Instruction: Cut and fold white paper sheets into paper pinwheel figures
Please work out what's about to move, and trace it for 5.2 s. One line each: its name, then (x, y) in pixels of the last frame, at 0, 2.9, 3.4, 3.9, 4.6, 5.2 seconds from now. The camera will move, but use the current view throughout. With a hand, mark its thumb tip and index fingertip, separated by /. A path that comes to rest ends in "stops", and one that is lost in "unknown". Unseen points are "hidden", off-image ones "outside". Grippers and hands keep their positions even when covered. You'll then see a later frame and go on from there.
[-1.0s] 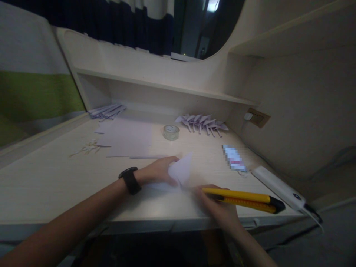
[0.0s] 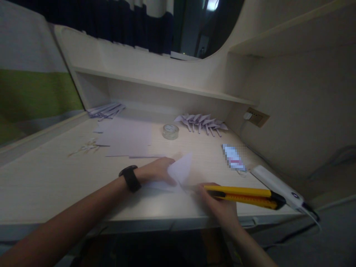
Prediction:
yellow utility knife: (238, 194) (240, 208) (239, 207) (246, 198) (237, 193) (238, 194)
folded white paper triangle: (177, 174) (177, 174) (175, 176) (176, 173) (166, 186) (168, 182)
right hand: (200, 188)/(200, 187) (210, 188)/(200, 196) (201, 193)/(197, 194) (203, 186)/(202, 186) (199, 186)/(198, 186) (200, 186)/(200, 185)

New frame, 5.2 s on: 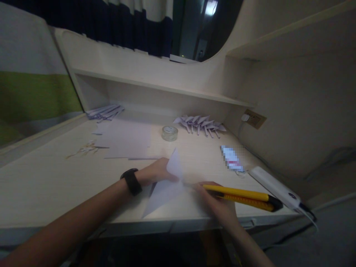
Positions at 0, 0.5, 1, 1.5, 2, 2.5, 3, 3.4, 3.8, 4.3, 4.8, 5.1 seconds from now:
yellow utility knife: (236, 195) (258, 181) (228, 152) (210, 154) (203, 163) (222, 158) (208, 164) (204, 167) (199, 165) (202, 169) (202, 164) (201, 163)
folded white paper triangle: (167, 184) (172, 177) (173, 172) (172, 172) (170, 178) (169, 162) (167, 173) (168, 180) (168, 184) (168, 185) (172, 182) (174, 181)
left hand: (179, 181)/(180, 176) (181, 176)/(182, 167) (183, 168)/(182, 162) (183, 165)/(183, 159) (180, 177)/(183, 170) (178, 159)/(179, 155) (181, 168)/(182, 162) (181, 177)/(184, 168) (183, 176)/(188, 169) (183, 178)/(189, 172) (185, 180)/(189, 169) (184, 176)/(187, 168)
right hand: (199, 187)/(199, 186) (221, 175)/(217, 175) (215, 165)/(207, 160) (194, 164)/(194, 170) (191, 174)/(192, 181) (202, 166)/(202, 169) (193, 171)/(190, 179) (189, 173)/(188, 178) (191, 175)/(187, 171) (191, 180)/(189, 180) (191, 175)/(193, 178) (196, 180)/(193, 173)

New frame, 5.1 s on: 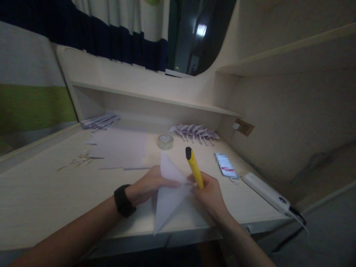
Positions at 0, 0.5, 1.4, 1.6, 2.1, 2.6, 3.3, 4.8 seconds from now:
yellow utility knife: (196, 171) (197, 171) (194, 176) (194, 176) (191, 180) (204, 156) (198, 160) (229, 186)
folded white paper triangle: (170, 191) (169, 189) (168, 191) (168, 192) (165, 192) (178, 159) (171, 169) (163, 218)
left hand: (180, 185)/(183, 177) (181, 186)/(182, 177) (179, 186)/(182, 177) (179, 188)/(183, 178) (179, 182)/(182, 176) (178, 181)/(181, 159) (181, 170)/(180, 164) (164, 212)/(174, 216)
right hand: (192, 188)/(188, 181) (188, 188)/(189, 183) (188, 186)/(188, 185) (188, 185)/(189, 185) (187, 189)/(187, 188) (193, 167)/(193, 167) (187, 171)/(189, 174) (203, 189)/(200, 182)

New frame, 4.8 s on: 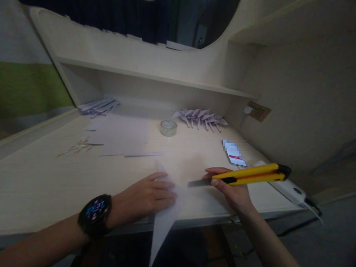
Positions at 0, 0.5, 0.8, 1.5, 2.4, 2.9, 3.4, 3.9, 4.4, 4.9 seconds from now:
yellow utility knife: (242, 177) (240, 190) (243, 195) (248, 213) (248, 213) (250, 220) (250, 221) (250, 223) (251, 223) (251, 227)
folded white paper triangle: (166, 208) (166, 209) (163, 207) (164, 200) stops
left hand: (168, 202)/(179, 206) (168, 203)/(179, 206) (163, 197)/(180, 195) (173, 183)/(176, 152) (171, 184)/(170, 150) (177, 186)/(176, 187) (176, 189)/(167, 188) (176, 189)/(170, 186) (176, 188)/(173, 185) (174, 189)/(167, 189)
right hand: (211, 179)/(207, 172) (200, 191)/(201, 189) (201, 194)/(202, 193) (200, 203)/(199, 200) (202, 197)/(199, 198) (203, 201)/(200, 202) unknown

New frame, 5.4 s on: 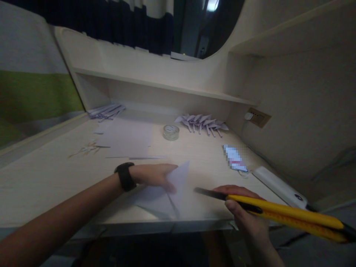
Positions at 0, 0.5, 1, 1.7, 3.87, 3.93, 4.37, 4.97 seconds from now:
yellow utility knife: (273, 211) (237, 181) (224, 179) (222, 183) (250, 203) stops
folded white paper triangle: (167, 191) (163, 192) (175, 187) (171, 169) (169, 174) stops
left hand: (177, 194)/(184, 185) (176, 190)/(179, 191) (174, 153)/(170, 156) (177, 165)/(181, 161) (172, 177)/(171, 174) (172, 177)/(171, 173) stops
right hand: (224, 201)/(221, 193) (215, 188)/(211, 184) (202, 185)/(201, 183) (202, 185)/(199, 183) (210, 193)/(208, 194) (210, 193)/(209, 194) unknown

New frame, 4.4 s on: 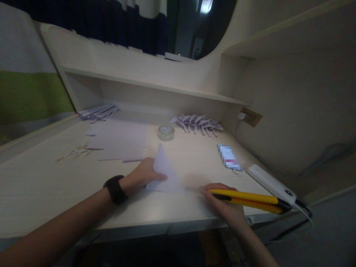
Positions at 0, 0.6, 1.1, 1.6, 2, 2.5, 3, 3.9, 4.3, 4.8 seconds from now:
yellow utility knife: (244, 201) (244, 202) (244, 203) (244, 204) (244, 204) (244, 204) (253, 203) (197, 170) (177, 159) (187, 148)
folded white paper triangle: (164, 175) (164, 175) (162, 175) (162, 174) (162, 174) (162, 174) (161, 168) (162, 160) (160, 142) (160, 149)
left hand: (167, 178)/(166, 174) (168, 178)/(168, 172) (168, 177)/(169, 172) (167, 177)/(169, 171) (167, 177)/(169, 170) (168, 176)/(169, 170) (168, 171)/(166, 165) (169, 157)/(171, 155) (166, 140)/(172, 144) (160, 139)/(168, 141)

